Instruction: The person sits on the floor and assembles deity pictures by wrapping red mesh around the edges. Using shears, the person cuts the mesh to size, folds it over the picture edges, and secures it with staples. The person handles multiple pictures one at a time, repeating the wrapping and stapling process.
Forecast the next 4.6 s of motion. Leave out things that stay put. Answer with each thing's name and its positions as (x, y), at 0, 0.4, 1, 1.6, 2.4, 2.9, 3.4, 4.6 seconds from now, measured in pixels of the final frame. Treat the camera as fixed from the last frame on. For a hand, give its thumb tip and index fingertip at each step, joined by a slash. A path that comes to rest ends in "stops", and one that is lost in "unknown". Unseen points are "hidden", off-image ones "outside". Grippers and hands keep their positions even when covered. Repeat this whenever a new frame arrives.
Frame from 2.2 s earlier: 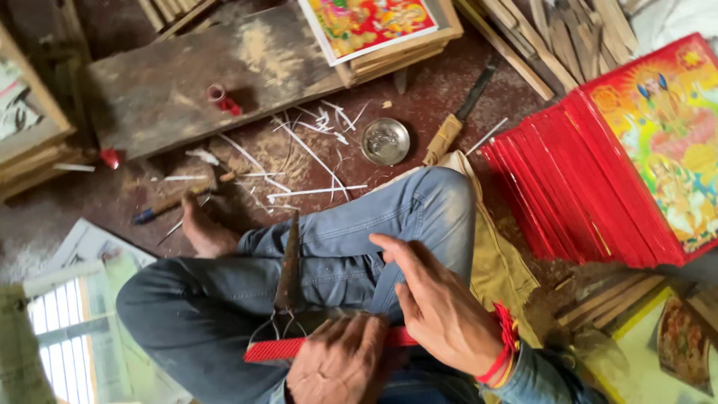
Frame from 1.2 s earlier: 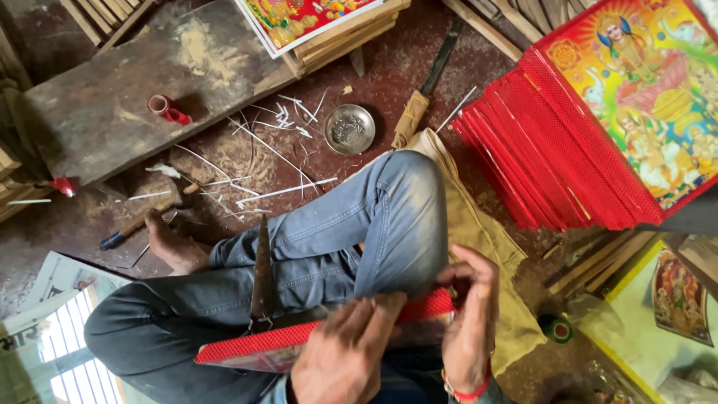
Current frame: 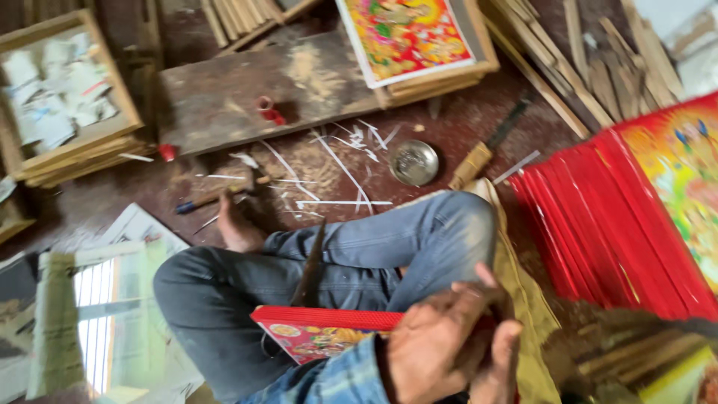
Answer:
red-edged deity picture frame: (365, 340) (366, 333) (394, 325) (382, 313) (466, 265) (467, 274) (461, 271) (442, 291)
roll of red mesh tape: (267, 109) (267, 109) (267, 109) (267, 109) (267, 109) (267, 109) (267, 109) (370, 276)
left hand: (487, 344)/(494, 295) (453, 344)/(461, 305) (317, 325)/(338, 303) (297, 257)/(295, 235) (357, 303)/(359, 285) (393, 291)/(379, 252) (399, 190)/(400, 196) (377, 288)/(368, 282)
right hand: (529, 326)/(486, 273) (484, 287)/(463, 276) (497, 276)/(462, 272) (514, 272)/(479, 255) (591, 234)/(580, 222) (538, 200)/(522, 197) (530, 212)/(516, 210) (386, 272)/(397, 219)

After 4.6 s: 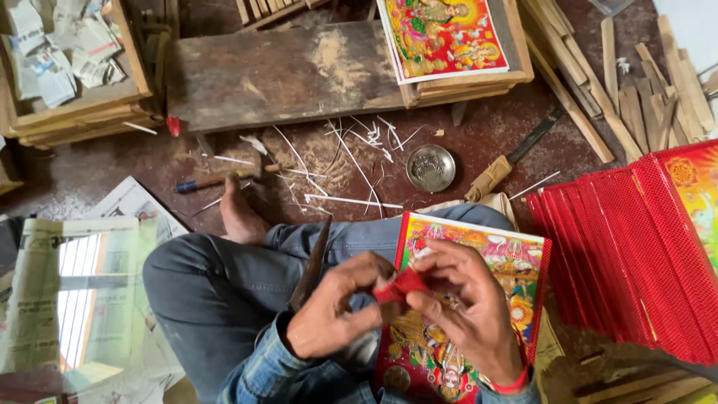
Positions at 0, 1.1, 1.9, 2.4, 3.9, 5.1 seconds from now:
red-edged deity picture frame: (462, 314) (462, 314) (471, 305) stops
roll of red mesh tape: (387, 292) (390, 309) (361, 198) (358, 193) (371, 195) (364, 200)
left hand: (398, 310)/(389, 302) (410, 322)/(403, 302) (401, 207)/(388, 205) (402, 205)/(392, 201) (412, 206)/(391, 202) (404, 216)/(393, 209)
right hand: (410, 294)/(424, 238) (442, 291)/(441, 281) (570, 228)/(576, 226) (557, 234)/(571, 224) (555, 237)/(574, 230) (551, 237)/(579, 221)

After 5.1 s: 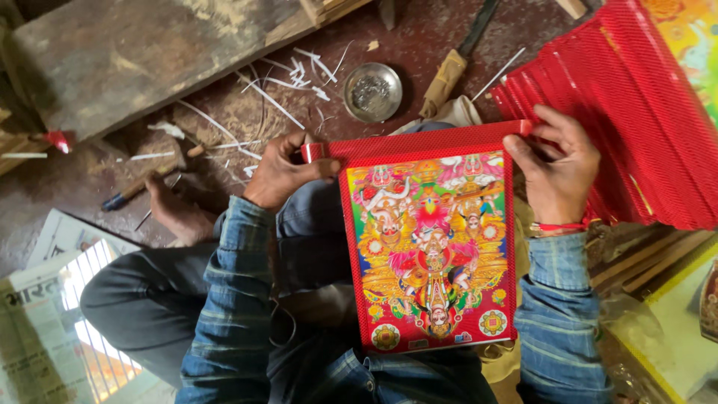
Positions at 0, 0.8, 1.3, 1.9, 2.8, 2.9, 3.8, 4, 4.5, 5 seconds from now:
red-edged deity picture frame: (431, 241) (430, 238) (440, 215) (443, 232) (438, 233) (435, 229) (420, 258) (422, 250) (450, 222) (445, 235)
roll of red mesh tape: (313, 153) (310, 143) (316, 203) (305, 236) (294, 252) (299, 242) (296, 243) (295, 239) (333, 122) (354, 124)
left hand: (337, 166)/(325, 161) (325, 157)/(315, 155) (336, 212)/(317, 219) (328, 243)/(311, 248) (322, 248)/(302, 252) (321, 249)/(299, 254) (317, 247)/(295, 253) (318, 243)/(294, 250) (351, 138)/(339, 137) (365, 141)/(364, 130)
right hand: (509, 139)/(536, 112) (521, 126)/(535, 101) (490, 88)/(509, 60) (369, 140)/(375, 121) (275, 217)/(258, 181) (288, 196)/(280, 152) (368, 106)/(358, 66) (433, 43)/outside (517, 161)/(551, 133) (423, 134)/(423, 85)

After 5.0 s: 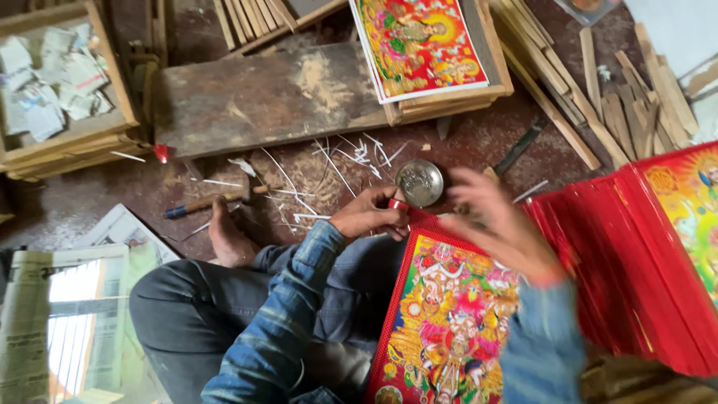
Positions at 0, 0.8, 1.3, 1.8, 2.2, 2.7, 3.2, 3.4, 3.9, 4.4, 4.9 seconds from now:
red-edged deity picture frame: (454, 320) (436, 323) (436, 323) (436, 323) (436, 323) (436, 323) (436, 323) (436, 323) (436, 323) (436, 323) (457, 318)
roll of red mesh tape: (397, 205) (375, 199) (377, 202) (375, 203) (378, 208) (377, 208) (372, 175) (376, 153) (297, 114) (267, 112) (267, 112)
large metal shears: hidden hidden (288, 314) (285, 334) (303, 323) (341, 267) (331, 266) (299, 293) (306, 310) (297, 311) (298, 300)
left hand: (404, 221)/(404, 212) (390, 214)/(377, 183) (285, 336)/(268, 321) (276, 381)/(257, 352) (268, 364)/(283, 312) (321, 288)/(326, 266) (300, 300)/(308, 270) (274, 336)/(274, 296) (285, 362)/(271, 325) (271, 343)/(258, 307) (389, 235)/(385, 225)
right hand: (456, 228)/(462, 191) (396, 218)/(386, 180) (381, 203)/(364, 182) (384, 211)/(368, 153) (385, 213)/(368, 148) (383, 213)/(365, 151) (385, 184)/(375, 134) (382, 163)/(382, 122) (288, 129)/(298, 105) (260, 120)/(285, 81) (561, 283)/(596, 275)

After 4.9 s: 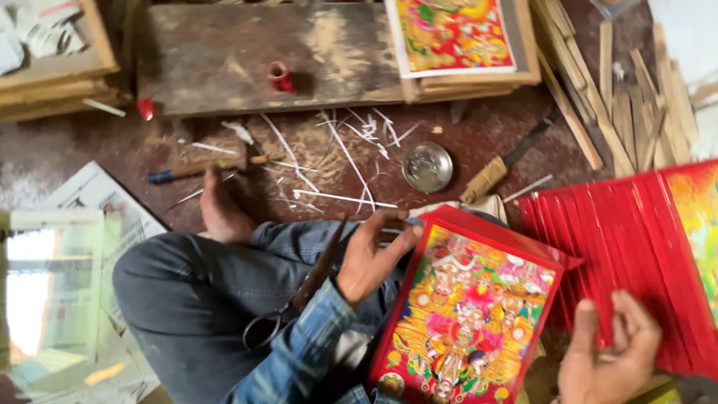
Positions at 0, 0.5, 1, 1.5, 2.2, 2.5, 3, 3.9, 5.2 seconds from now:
red-edged deity picture frame: (466, 316) (448, 324) (439, 324) (439, 320) (456, 397) outside outside outside (411, 380)
left hand: (413, 232)/(405, 219) (404, 217)/(414, 226) (388, 201)/(400, 212) (437, 225)/(430, 228) (418, 348)/(409, 332) (403, 359)/(385, 307) (384, 354)/(338, 284) (362, 331)/(370, 299) outside
right hand: (583, 296)/(619, 292) (524, 298)/(523, 291) (546, 279)/(534, 264) (525, 253)/(518, 250) outside/(575, 397) outside/(572, 403) outside outside outside

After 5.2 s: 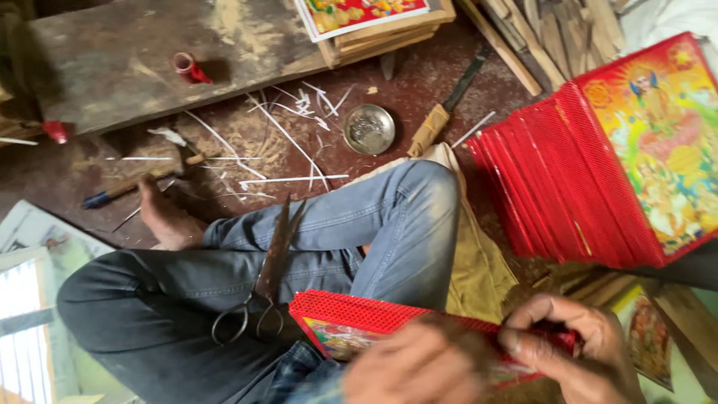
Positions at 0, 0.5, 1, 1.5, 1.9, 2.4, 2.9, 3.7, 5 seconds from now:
red-edged deity picture frame: (404, 331) (439, 334) (423, 325) (402, 327) (401, 332) (407, 327) (384, 344) (352, 356) (410, 352)
left hand: (446, 364)/(459, 344) (389, 356)/(406, 315) (470, 358)/(491, 333) (488, 370)/(511, 352) (487, 364)/(512, 352) (491, 361)/(513, 348) (435, 346)/(466, 362) (409, 375)/(423, 372) (426, 392)/(456, 352)
right hand: (517, 342)/(522, 330) (519, 340)/(528, 334) (578, 352)/(549, 280) (473, 390)/(495, 335) (477, 396)/(493, 342) (485, 386)/(501, 331) (447, 392)/(483, 326) (452, 391)/(450, 370) outside/(519, 375)

